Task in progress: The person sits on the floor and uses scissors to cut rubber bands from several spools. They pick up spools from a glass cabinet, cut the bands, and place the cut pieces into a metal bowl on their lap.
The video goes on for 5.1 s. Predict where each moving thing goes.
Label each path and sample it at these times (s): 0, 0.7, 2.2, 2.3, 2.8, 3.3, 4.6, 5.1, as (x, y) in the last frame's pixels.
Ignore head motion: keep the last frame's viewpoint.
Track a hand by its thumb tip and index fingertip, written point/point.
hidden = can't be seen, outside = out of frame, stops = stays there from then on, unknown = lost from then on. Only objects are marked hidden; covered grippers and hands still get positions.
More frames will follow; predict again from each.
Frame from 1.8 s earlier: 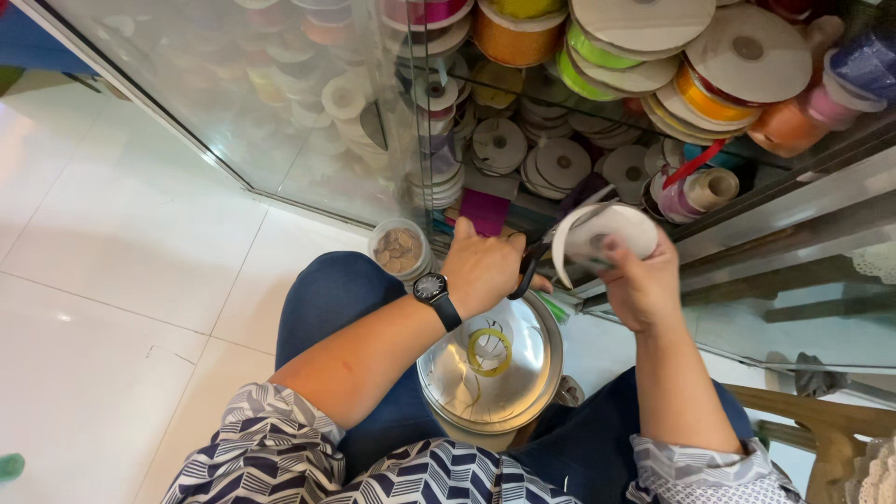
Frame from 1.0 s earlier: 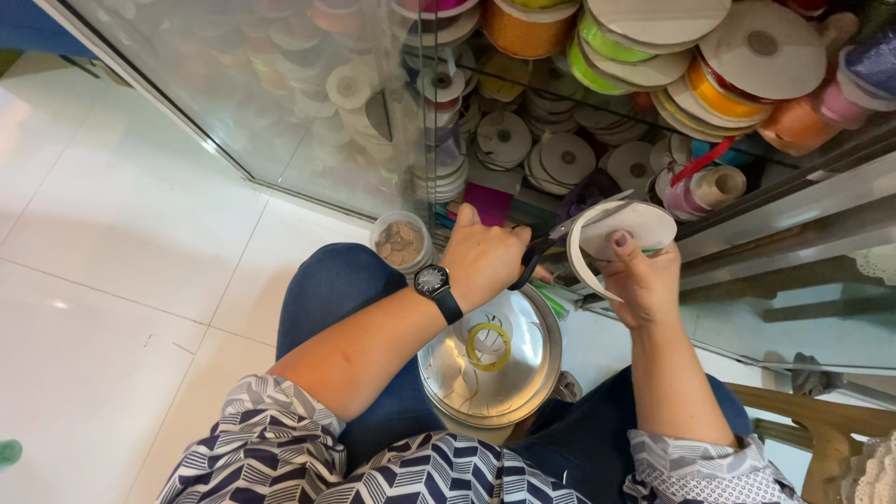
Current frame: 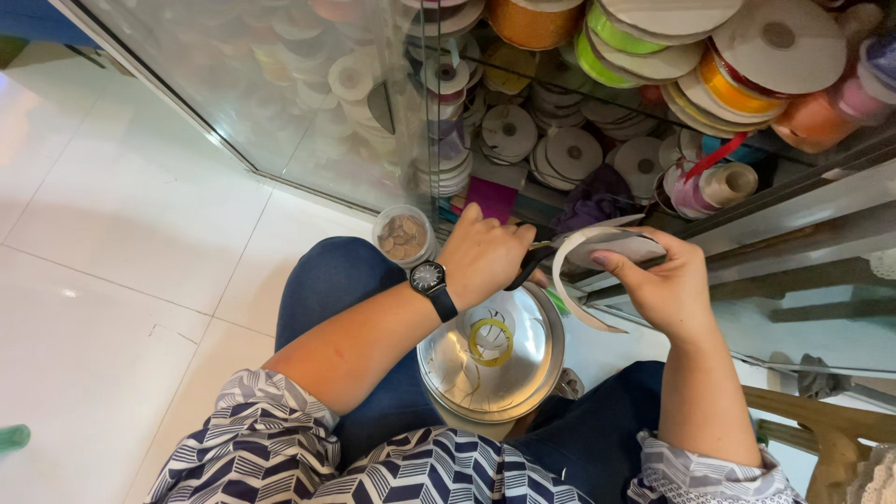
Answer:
black-handled scissors: (547, 248) (547, 242) (554, 243) (554, 244) (552, 230) (555, 249) (568, 253) (561, 250)
white spool of thin green ribbon: (617, 248) (621, 249) (621, 244) (619, 245) (638, 226) (652, 242) (637, 239) (629, 245)
left hand: (534, 249)/(525, 245) (516, 262)/(529, 224) (554, 291)/(517, 263) (552, 293)/(517, 263) (559, 291)/(530, 241) (562, 314)/(530, 256) (572, 314)/(538, 258) (565, 306)/(532, 254)
right hand: (588, 257)/(609, 238) (595, 255)/(615, 240) (604, 243)/(619, 238) (601, 246)/(621, 240) (633, 226)/(646, 204) (651, 240)/(663, 217) (638, 236)/(663, 227) (623, 243)/(663, 231)

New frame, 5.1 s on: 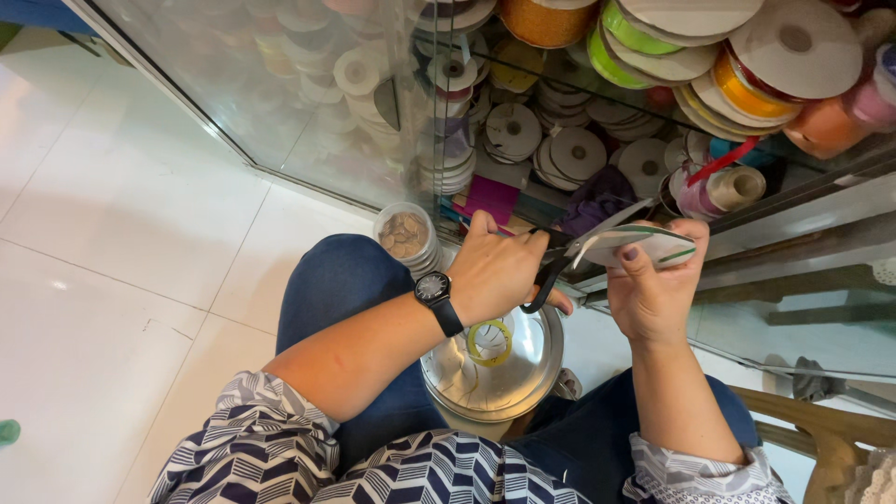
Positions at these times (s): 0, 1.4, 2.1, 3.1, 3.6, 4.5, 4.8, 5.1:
black-handled scissors: (568, 252) (560, 229) (528, 190) (575, 252) (571, 243) (551, 239) (550, 243) (544, 249)
white spool of thin green ribbon: (637, 248) (614, 262) (621, 236) (645, 235) (637, 235) (624, 247) (619, 251) (612, 257)
left hand: (572, 309)/(539, 255) (536, 261)/(523, 244) (575, 243)/(568, 219) (583, 307)/(539, 278) (572, 303)/(533, 266) (519, 265)/(524, 238) (513, 256)/(513, 235) (525, 297)/(509, 252)
right hand: (631, 245)/(671, 235) (584, 261)/(620, 249) (596, 243)/(601, 233) (626, 234)/(641, 215) (609, 232)/(634, 224) (587, 250)/(620, 234) (584, 254)/(612, 237) (580, 262)/(602, 244)

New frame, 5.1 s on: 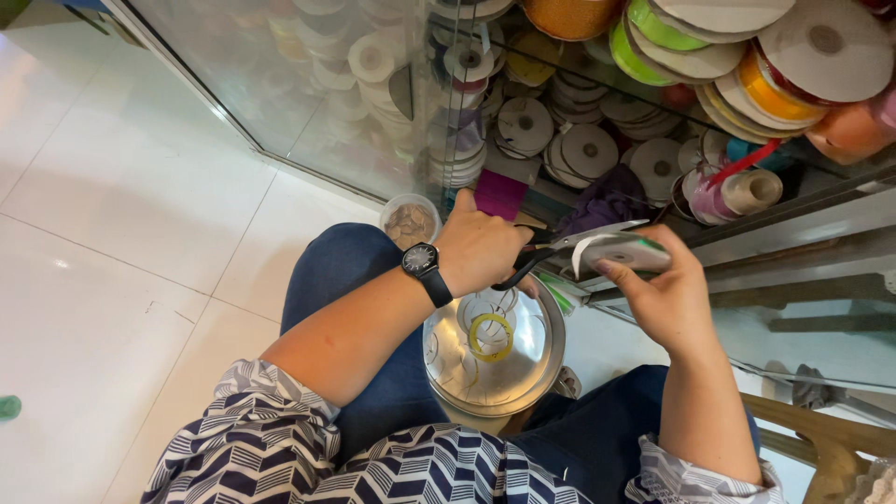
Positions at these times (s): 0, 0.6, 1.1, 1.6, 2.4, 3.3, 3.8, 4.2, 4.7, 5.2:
black-handled scissors: (554, 245) (564, 241) (561, 202) (589, 239) (580, 222) (586, 222) (587, 215) (596, 218) (592, 214) (570, 193)
white spool of thin green ribbon: (624, 256) (602, 270) (616, 240) (560, 125) hidden hidden hidden hidden hidden hidden
left hand: (534, 292)/(519, 247) (535, 282)/(524, 251) (566, 260)/(543, 240) (549, 282)/(550, 244) (530, 261)/(537, 229) (540, 260)/(553, 215) (545, 255)/(554, 208) (546, 258)/(555, 215) (541, 253)/(552, 212) (549, 241)/(545, 192)
right hand: (592, 260)/(615, 242) (589, 283)/(598, 262) (624, 241)/(619, 219) (570, 132)/(586, 116) (558, 56)/(568, 52) (543, 60)/(547, 65) (548, 57)/(554, 60) (559, 67)/(567, 66) (558, 81)/(557, 80) (547, 109)/(568, 86)

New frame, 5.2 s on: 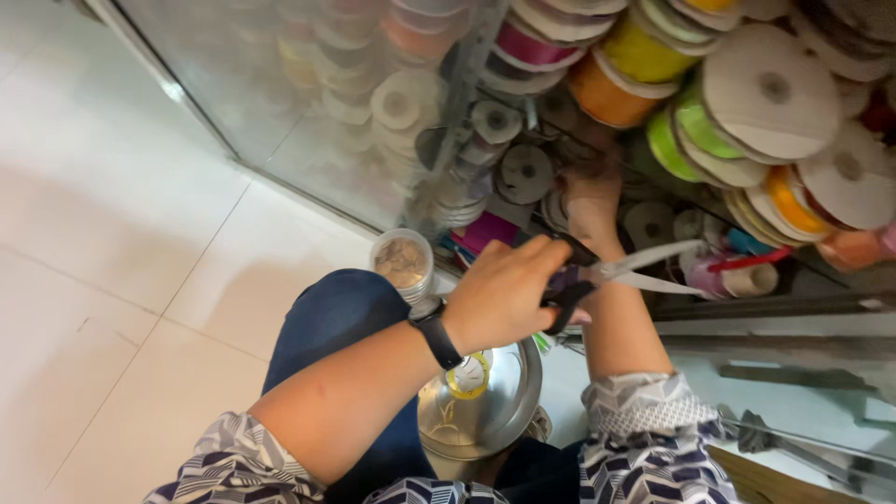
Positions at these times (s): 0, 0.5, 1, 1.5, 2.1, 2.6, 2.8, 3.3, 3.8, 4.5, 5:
black-handled scissors: (598, 273) (563, 236) (562, 241) (597, 231) (785, 110) (650, 210) (595, 265) (611, 297) (609, 291) (601, 273) (608, 274)
white spool of thin red ribbon: (728, 161) (728, 161) (728, 161) (728, 161) (717, 199) (704, 275) (666, 277) (656, 300) (667, 301) (669, 300) (652, 298)
left hand: (574, 320)/(570, 266) (603, 294)/(584, 233) (559, 288)/(532, 268) (561, 266)/(561, 227) (700, 144)/(728, 88) (685, 280)/(675, 220) (635, 308)/(634, 268) (648, 325)/(643, 303) (646, 339)/(642, 309) (653, 329)/(647, 288) (642, 313)/(629, 264)
right hand: (555, 163)/(575, 143) (683, 257)/(711, 248) (782, 253)/(782, 238) (710, 235)/(720, 237) (762, 228)/(756, 229) (739, 311)/(756, 300) (695, 302)/(719, 288) (722, 328)/(708, 265) (726, 326)/(753, 271) (727, 323)/(728, 264) (670, 320)/(716, 268)

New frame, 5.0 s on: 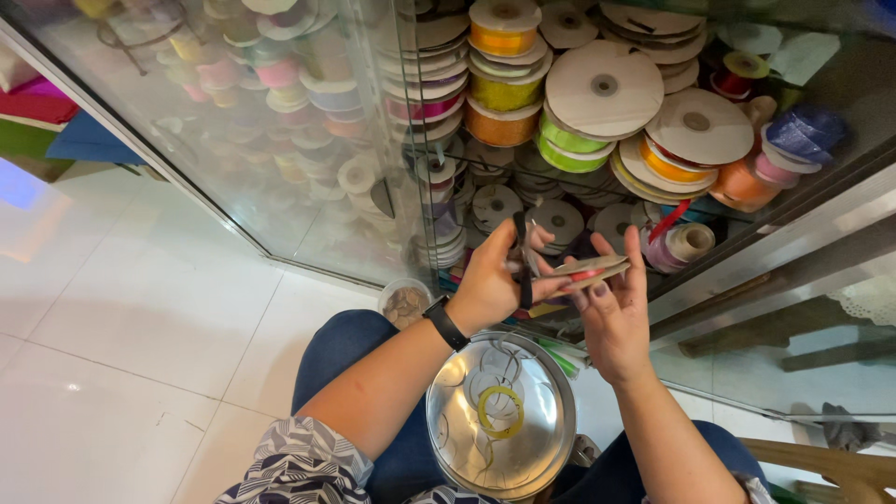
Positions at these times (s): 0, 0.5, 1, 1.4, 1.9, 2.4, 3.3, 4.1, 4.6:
black-handled scissors: (526, 256) (553, 289) (548, 289) (538, 269) (531, 275) (525, 270) (519, 269) (506, 267) (518, 276)
white spool of thin red ribbon: (588, 273) (593, 272) (591, 274) (586, 277) (588, 257) (585, 248) (574, 242) (584, 257) (592, 254)
left hand: (564, 281)/(541, 244) (565, 298)/(565, 273) (566, 306)/(563, 269) (574, 301)/(567, 266) (566, 289)/(557, 259) (567, 275)/(551, 263) (554, 267)/(539, 258) (551, 280)/(539, 269) (563, 291)/(552, 270)
right hand: (599, 285)/(635, 235) (557, 308)/(645, 238) (568, 319)/(638, 234) (557, 312)/(639, 238) (579, 291)/(660, 259) (586, 278)/(621, 275) (597, 271)/(602, 264) (620, 270)/(628, 271) (614, 267)/(632, 256)

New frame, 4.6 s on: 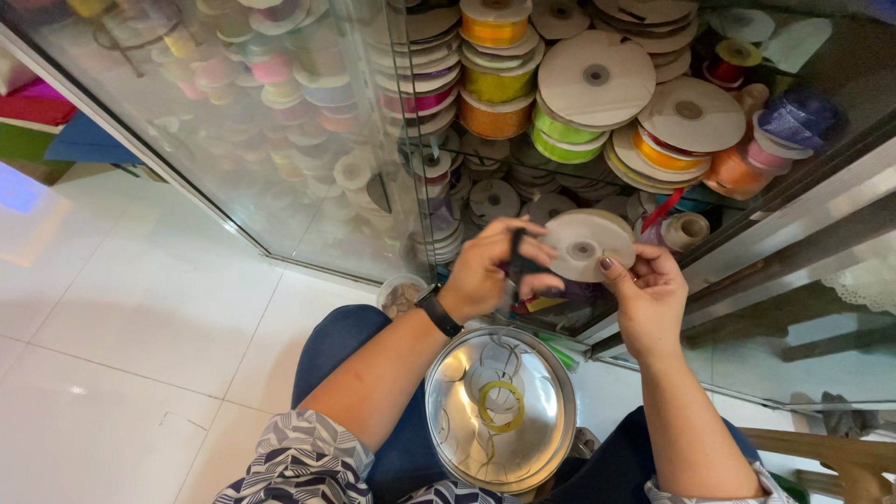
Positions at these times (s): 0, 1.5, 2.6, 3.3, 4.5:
black-handled scissors: (512, 269) (529, 254) (546, 271) (536, 275) (540, 281)
white spool of thin red ribbon: (587, 246) (636, 256) (615, 264) (601, 280) (611, 281)
left hand: (557, 283)/(546, 262) (538, 323)/(501, 287) (532, 314)/(518, 285) (495, 301)/(501, 279) (504, 312)/(512, 282)
right hand: (609, 259)/(627, 248) (639, 252)/(643, 236) (597, 261)/(616, 251) (577, 284)/(596, 274) (585, 288)/(603, 277)

